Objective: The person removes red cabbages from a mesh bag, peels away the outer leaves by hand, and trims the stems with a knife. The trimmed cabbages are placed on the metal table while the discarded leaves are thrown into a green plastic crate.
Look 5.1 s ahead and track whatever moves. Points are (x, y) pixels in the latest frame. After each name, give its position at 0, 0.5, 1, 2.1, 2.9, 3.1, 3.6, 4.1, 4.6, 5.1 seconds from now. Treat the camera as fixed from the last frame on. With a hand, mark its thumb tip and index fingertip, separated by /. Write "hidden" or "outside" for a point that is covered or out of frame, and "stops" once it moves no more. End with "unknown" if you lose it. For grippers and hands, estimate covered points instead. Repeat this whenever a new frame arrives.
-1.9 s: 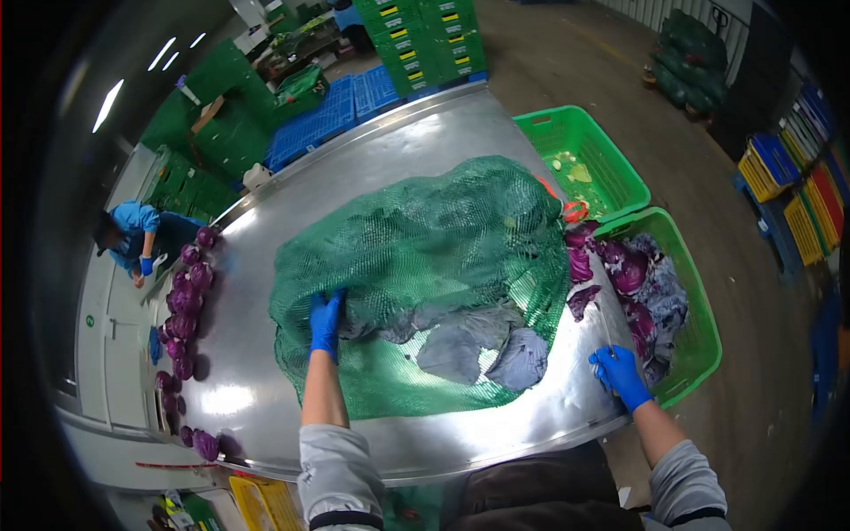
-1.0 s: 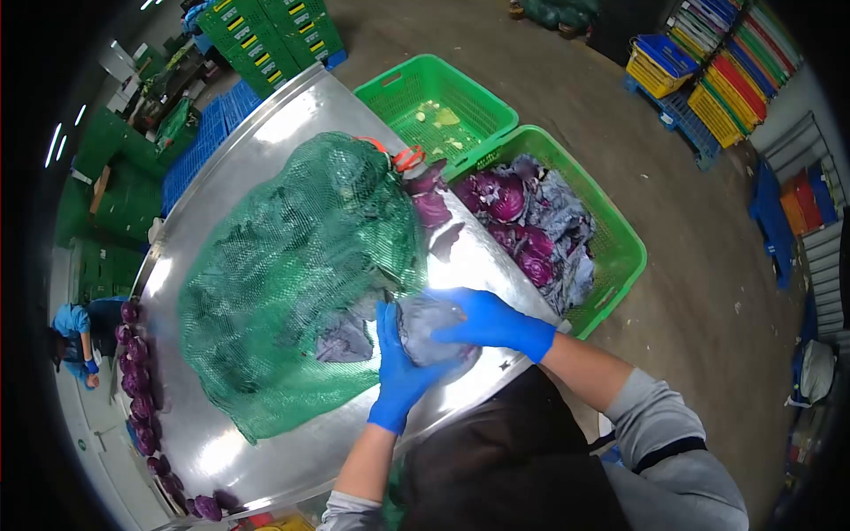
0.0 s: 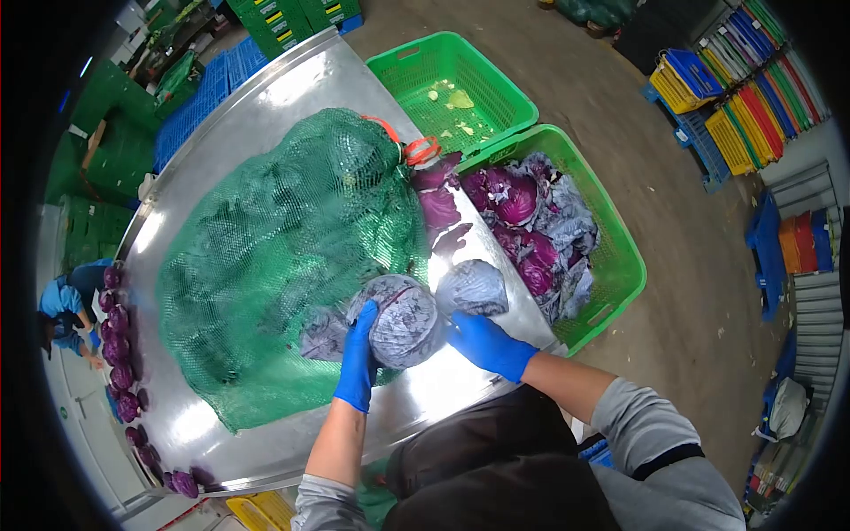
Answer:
red cabbage: (397, 320) (419, 331) (446, 353) (452, 357) (475, 335) (484, 336) (476, 351) (473, 340) (482, 342) (466, 353)
small knife: (445, 320) (457, 303) (531, 248) (510, 253) (452, 293) (491, 280) (553, 259) (517, 283) (460, 318) (502, 303)
grey-purple cabbage leaf: (473, 288) (473, 288) (483, 217) hidden hidden hidden hidden hidden hidden hidden
left hand: (371, 305)/(385, 300) (391, 332)/(400, 316) (456, 362)/(414, 322) (468, 398)/(419, 317) (497, 361)/(434, 299) (519, 367)/(459, 296) (499, 396)/(436, 326) (500, 366)/(427, 324) (517, 373)/(477, 309) (490, 391)/(430, 325)
right hand: (450, 334)/(453, 330) (472, 333)/(461, 296) (532, 275)/(535, 241) (506, 272)/(520, 262) (484, 337)/(483, 295) (491, 333)/(492, 296) (547, 280)/(552, 276) (511, 313)/(513, 305) (493, 348)/(485, 310) (523, 286)/(539, 245)

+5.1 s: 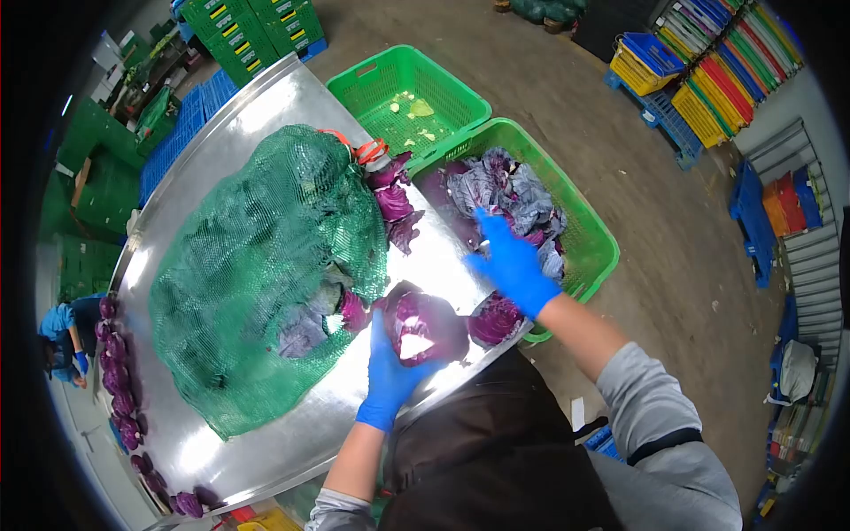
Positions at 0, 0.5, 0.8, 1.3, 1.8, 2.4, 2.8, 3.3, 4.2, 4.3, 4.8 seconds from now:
red cabbage: (420, 328) (407, 326) (428, 324) (397, 332) (389, 331) (415, 328) (424, 322) (419, 344) (415, 334) (410, 339) (407, 351)
small knife: (450, 279) (486, 267) (416, 282) (413, 288) (409, 294) (446, 302) (411, 310) (468, 239) (436, 288) (428, 290) (420, 313)
left hand: (448, 365)/(384, 305) (430, 363)/(376, 307) (442, 354)/(394, 295) (425, 362)/(365, 329) (413, 356)/(357, 326) (446, 354)/(370, 315) (455, 341)/(389, 302) (447, 385)/(379, 334) (443, 353)/(375, 324) (432, 353)/(370, 328) (422, 380)/(365, 343)
right hand: (468, 260)/(479, 219) (485, 290)/(476, 265) (437, 325)/(422, 285) (453, 304)/(450, 264) (432, 327)/(422, 324) (437, 328)/(437, 286) (452, 323)/(443, 289) (452, 246)/(461, 245) (423, 301)/(435, 309) (418, 304)/(430, 312) (421, 329)/(422, 324)

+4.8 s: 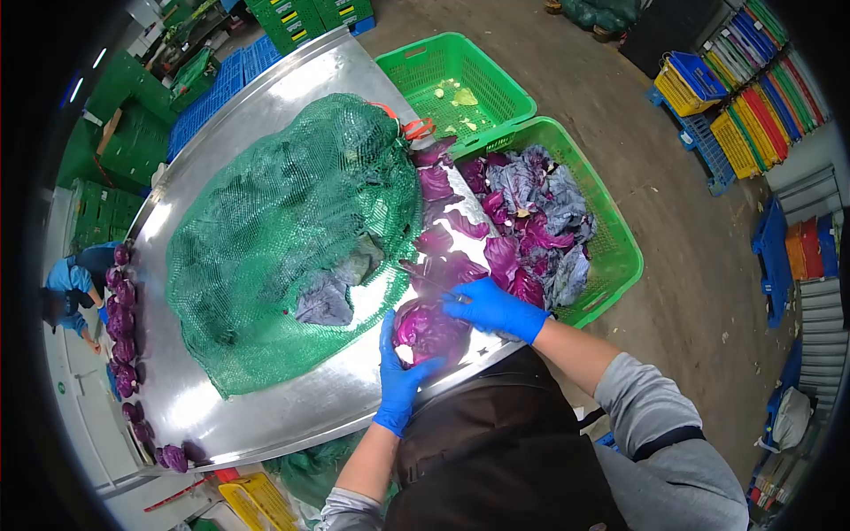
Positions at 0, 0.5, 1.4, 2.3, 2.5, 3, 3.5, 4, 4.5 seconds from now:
red cabbage: (428, 332) (434, 322) (370, 327) (131, 378) stops
red cabbage: hidden hidden hidden hidden hidden hidden hidden (401, 312) (443, 291)
small knife: (449, 295) (450, 290) (512, 236) (477, 262) (484, 268) (476, 266) (486, 255) (478, 275) (480, 305)
left hand: (442, 361)/(390, 317) (439, 355)/(402, 301) (332, 346)/(359, 314) (197, 385)/(198, 369) (250, 315)/(254, 308) (222, 341)/(208, 332) (237, 349)/(222, 339) (419, 337)/(385, 278) (465, 315)/(417, 261)
right hand: (449, 310)/(449, 305) (452, 316)/(448, 284) (507, 244)/(519, 240) (481, 263)/(476, 274) (485, 262)/(479, 273) (480, 264)/(475, 275) (477, 265)/(474, 275) (473, 285)/(474, 278) (484, 320)/(490, 312)

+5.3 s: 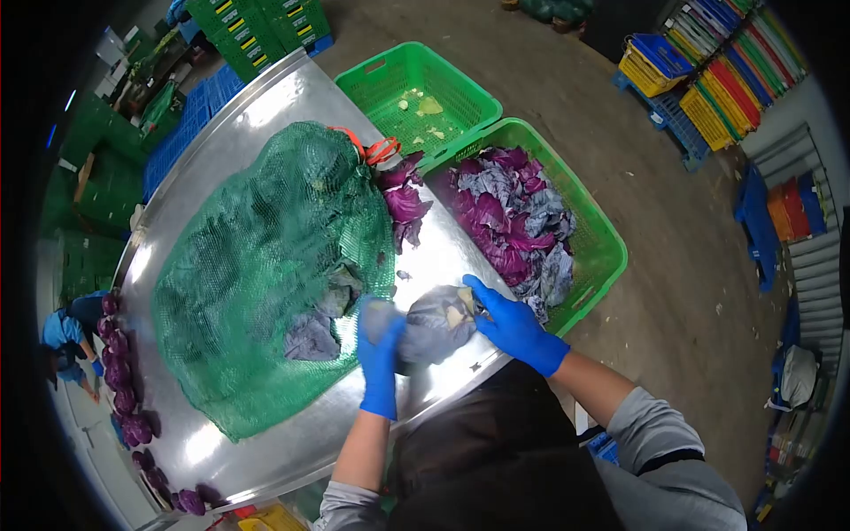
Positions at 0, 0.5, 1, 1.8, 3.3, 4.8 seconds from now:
red cabbage: (432, 325) (422, 332) (424, 321) (432, 321) (433, 299) (422, 328)
small knife: (470, 295) (518, 263) (429, 299) (410, 290) (442, 274) (461, 305)
large grey-purple cabbage leaf: (380, 321) (348, 338) stops
left hand: (403, 323)/(369, 303) (438, 344)/(398, 312) (444, 327)/(396, 296) (463, 331)/(427, 296) (457, 350)/(417, 304) (453, 348)/(397, 308)
right hand: (478, 320)/(471, 279) (520, 272)/(517, 242) (439, 327)/(447, 303) (437, 321)/(431, 290) (463, 294)/(461, 283) (453, 330)/(467, 309)

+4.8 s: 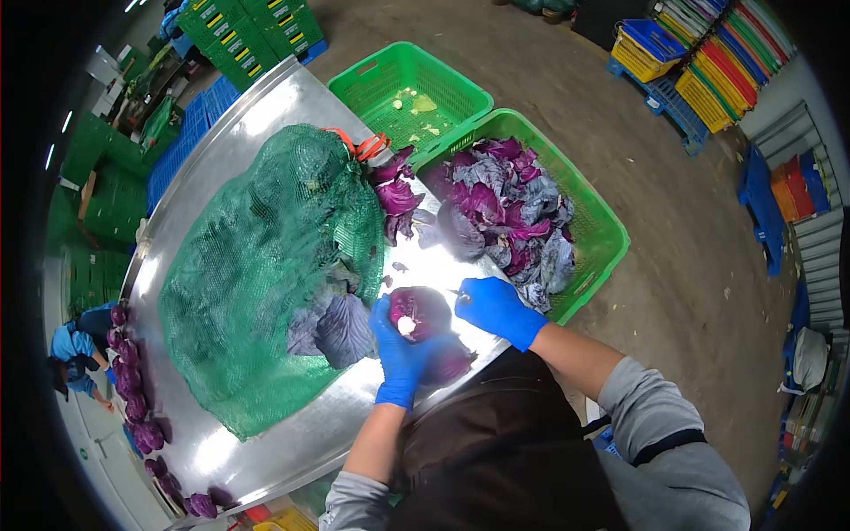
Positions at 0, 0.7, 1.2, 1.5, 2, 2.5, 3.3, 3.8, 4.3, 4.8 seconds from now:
red cabbage: (416, 316) (434, 314) (406, 315) (397, 324) (400, 332) (411, 331) (422, 336) (378, 335) (333, 359) (251, 450)
small knife: (454, 292) (463, 277) (469, 267) (442, 305) (440, 300) (439, 295) (458, 294) (441, 284) (406, 293) (407, 358)
left hand: (448, 334)/(391, 297) (467, 332)/(410, 294) (432, 349)/(381, 322) (427, 335)/(380, 316) (434, 352)/(393, 305) (445, 351)/(404, 299) (444, 362)/(397, 314) (344, 336)/(369, 313) (358, 352)/(360, 328) (241, 461)/(247, 434)
right hand: (447, 316)/(461, 296) (441, 314)/(452, 299) (470, 278)/(473, 269) (447, 317)/(438, 304) (428, 309)/(439, 307) (433, 309)/(441, 292) (453, 308)/(462, 295) (430, 303)/(423, 271) (398, 319)/(388, 288) (407, 376)/(399, 361)

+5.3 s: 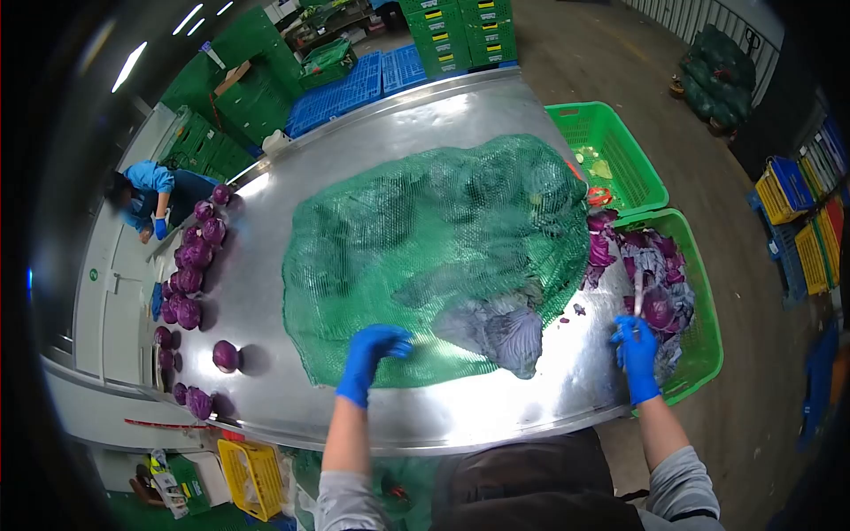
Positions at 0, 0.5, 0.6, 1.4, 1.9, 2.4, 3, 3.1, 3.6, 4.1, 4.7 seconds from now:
red cabbage: hidden hidden hidden hidden (527, 402) (606, 348) (605, 343) (611, 341) (592, 338) (593, 345) (599, 359)
small knife: (637, 299) (613, 332) (614, 327) (601, 345) (639, 330) (636, 349) (618, 356) (615, 351) (615, 349) (614, 350) (668, 338)
green mesh bag: (433, 258) (432, 253) (434, 251) (436, 254) (450, 255) stops
large grey-purple cabbage leaf: (513, 337) (513, 337) (513, 337) (513, 337) (634, 285) hidden hidden hidden hidden hidden hidden
left hand: (385, 333)/(397, 331) (306, 266)/(312, 268) (305, 251)/(311, 254) (326, 300)/(334, 304) (522, 419)/(523, 351) (612, 372)/(590, 318) (610, 368)/(586, 313) (619, 367)/(595, 311) (600, 359)/(568, 312) (600, 374)/(574, 328) (603, 374)/(598, 328)
right hand: (625, 325)/(623, 321) (603, 341)/(597, 346) (602, 340)/(598, 347) (591, 350)/(590, 353) (632, 345)/(629, 351) (625, 359)/(635, 344) (618, 368)/(621, 367) (613, 363)/(616, 357) (617, 368)/(613, 344) (614, 374)/(612, 347) (665, 349)/(673, 333)

